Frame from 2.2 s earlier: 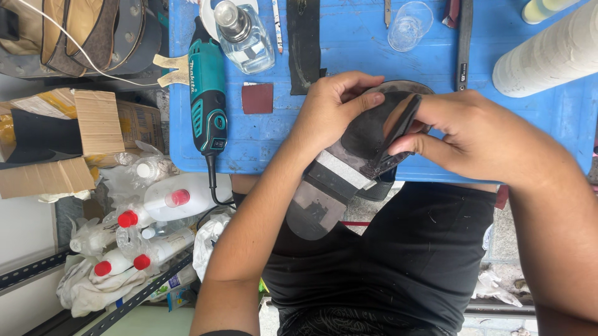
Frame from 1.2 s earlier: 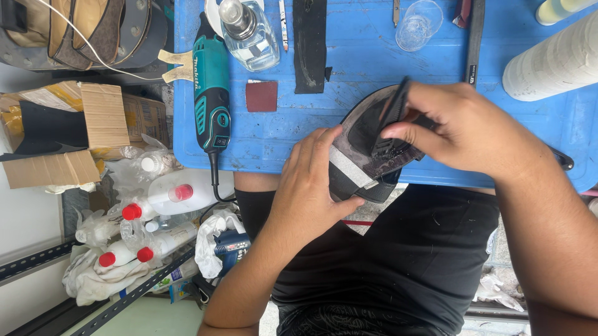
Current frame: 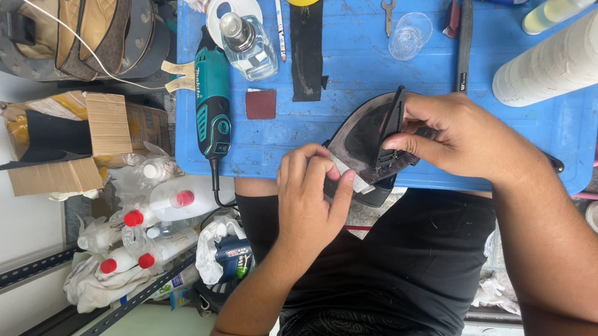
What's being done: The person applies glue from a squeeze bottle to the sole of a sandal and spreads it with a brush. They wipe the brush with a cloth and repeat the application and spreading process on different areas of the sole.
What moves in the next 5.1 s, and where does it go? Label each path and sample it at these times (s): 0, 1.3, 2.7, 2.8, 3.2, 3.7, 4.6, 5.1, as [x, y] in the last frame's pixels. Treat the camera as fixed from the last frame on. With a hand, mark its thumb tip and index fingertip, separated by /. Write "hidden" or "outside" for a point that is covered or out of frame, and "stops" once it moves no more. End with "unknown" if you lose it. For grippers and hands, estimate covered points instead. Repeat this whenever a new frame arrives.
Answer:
black sandal with taped sole: [357, 163] [370, 167] [366, 166] [367, 166] [364, 167] stops
black glue brush: [392, 127] [438, 96] [434, 100] [423, 124] [419, 108] [395, 121] [383, 129] [397, 122]
left hand: [353, 174]/[335, 175] [374, 218]/[347, 121] [372, 219]/[344, 119] [372, 219]/[344, 118] stops
right hand: [388, 148]/[403, 135] [428, 110]/[438, 98] [424, 117]/[432, 103] [417, 140]/[420, 130] [412, 125]/[427, 113] [389, 138]/[408, 130] [375, 147]/[389, 137] [384, 145]/[398, 138]

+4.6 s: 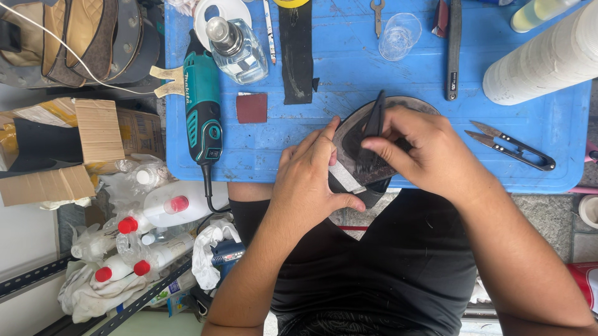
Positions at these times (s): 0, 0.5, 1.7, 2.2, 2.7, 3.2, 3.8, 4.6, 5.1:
black glue brush: [374, 129] [388, 122] [478, 113] [442, 117] [425, 106] [522, 124] [505, 120] [522, 183] [509, 116]
large white squeeze bottle: [547, 58] [547, 58] [547, 58] [547, 58] [547, 58] [547, 58] [547, 58] [547, 58] [584, 46]
left hand: [365, 217]/[333, 119] [367, 214]/[333, 116] [339, 155]/[333, 154] [371, 221]/[341, 123] [356, 219]/[348, 116] [357, 182]/[332, 115] [342, 204]/[334, 120] [384, 200]/[319, 123] [391, 125]/[381, 84]
right hand: [367, 147]/[381, 137] [375, 144]/[389, 137] [475, 115]/[476, 111] [435, 129]/[434, 118] [425, 119]/[434, 116] [499, 123]/[523, 117] [478, 136]/[516, 109] [581, 156]/[564, 158] outside/[524, 28]

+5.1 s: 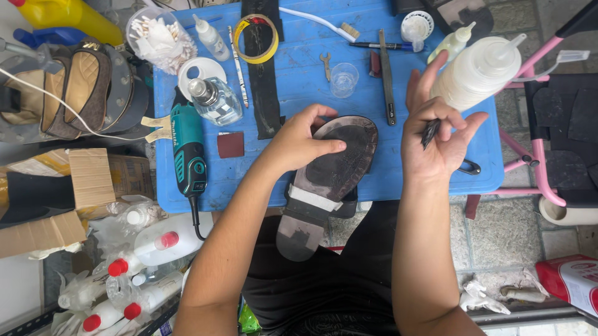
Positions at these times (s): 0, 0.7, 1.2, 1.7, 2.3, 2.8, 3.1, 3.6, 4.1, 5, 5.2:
black sandal with taped sole: [322, 184] [361, 172] [360, 175] [359, 176] [357, 176] [356, 176] [356, 177] [355, 177] [357, 176] [347, 177] [347, 177]
black glue brush: [432, 131] [431, 132] [404, 123] [406, 112] [391, 113] [381, 124] [382, 128] [388, 140] [402, 150] [441, 123] [441, 152]
large white squeeze bottle: [472, 77] [445, 79] [404, 77] [399, 75] [382, 78] [368, 91] [367, 95] [372, 109] [400, 100] [454, 67] [449, 77]
left hand: [344, 146]/[334, 115] [326, 140]/[309, 129] [328, 144]/[306, 115] [298, 150]/[302, 115] [288, 143]/[300, 115] [282, 141]/[300, 115] [279, 138]/[299, 115] [283, 141]/[300, 116] [290, 146]/[300, 116] [395, 214]/[309, 166] [358, 191]/[274, 161]
right hand: [493, 113]/[424, 67] [444, 88]/[423, 91] [381, 88]/[404, 80] [372, 88]/[405, 77] [354, 92]/[388, 74] [344, 108]/[372, 82] [344, 113]/[368, 89] [348, 128]/[374, 105] [399, 104]/[387, 112] [479, 70]/[433, 75] [500, 90]/[431, 91]

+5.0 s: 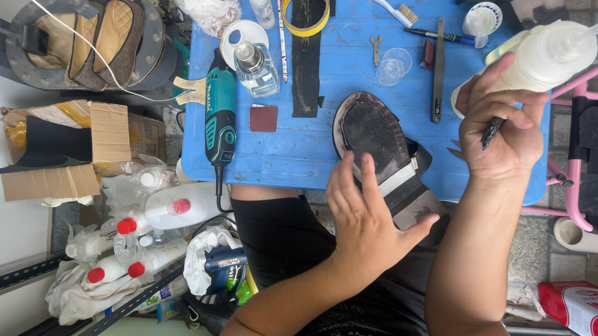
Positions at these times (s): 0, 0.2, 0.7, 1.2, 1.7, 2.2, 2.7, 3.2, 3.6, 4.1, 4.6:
black sandal with taped sole: [388, 170] [388, 170] [395, 166] [368, 170] [348, 166] [347, 167] stops
black glue brush: [493, 127] [493, 158] [464, 203] [387, 233] [499, 154] [477, 144] [498, 147] [472, 146] [456, 139] [486, 123] [477, 140]
left hand: [434, 215]/[355, 153] [396, 187]/[313, 144] [425, 169]/[341, 105] [398, 179]/[354, 93] [375, 194]/[365, 107] [375, 196]/[361, 109] stops
right hand: [550, 74]/[497, 73] [578, 99]/[496, 90] [454, 198]/[424, 194] [379, 240]/[349, 230] [485, 155]/[496, 145] [467, 139]/[473, 134] [483, 139]/[486, 140] [449, 141]/[461, 141] [435, 140]/[448, 135] [474, 119]/[480, 118] [473, 133]/[477, 132]

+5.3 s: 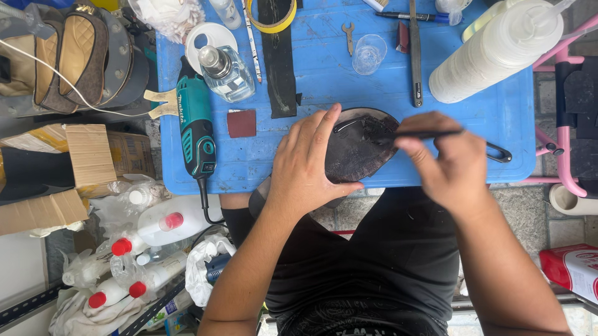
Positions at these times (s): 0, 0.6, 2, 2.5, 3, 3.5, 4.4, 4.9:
black glue brush: [419, 135] [444, 95] [414, 141] [435, 109] [418, 138] [421, 109] [400, 156] [410, 112]
left hand: [364, 192]/[334, 107] [363, 193]/[336, 107] [364, 201]/[369, 111] [365, 206]/[352, 113] [364, 209]/[352, 118] [363, 208]/[354, 119] [361, 206]/[339, 112] [361, 206]/[343, 116]
right hand: [396, 140]/[405, 129] [424, 98]/[426, 97] [393, 143]/[406, 131] [418, 112]/[426, 109] [400, 141]/[408, 130] [404, 116]/[414, 110] [385, 162]/[389, 151] [394, 119]/[403, 114]

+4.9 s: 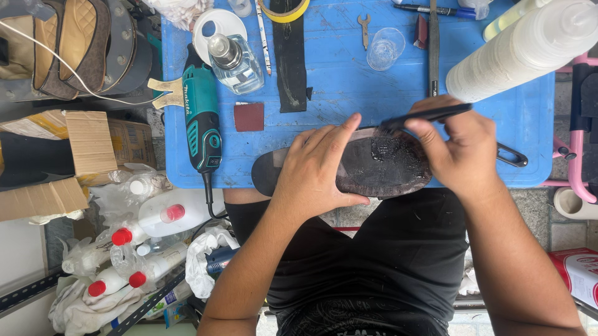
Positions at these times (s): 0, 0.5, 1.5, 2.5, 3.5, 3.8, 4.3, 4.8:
black sandal with taped sole: [342, 166] [344, 168] [343, 167] [349, 162] [356, 156] [357, 158] [357, 153] [357, 151]
black glue brush: [425, 116] [429, 162] [396, 212] [392, 194] [474, 152] [471, 114] [530, 137] [469, 142]
large white squeeze bottle: [519, 52] [519, 52] [519, 52] [519, 52] [519, 52] [526, 59] [519, 92] [459, 103]
left hand: [368, 210]/[356, 117] [370, 212]/[352, 117] [375, 207]/[345, 111] [383, 192]/[337, 103] [314, 175]/[331, 100] [337, 178]/[309, 113] [341, 192]/[307, 104] [340, 190]/[306, 102]
right hand: [408, 122]/[418, 117] [410, 160]/[422, 150] [390, 202]/[400, 191] [397, 190]/[399, 176] [576, 113]/[467, 85] [559, 67]/[498, 35] [499, 115]/[491, 105] [422, 129]/[454, 96]

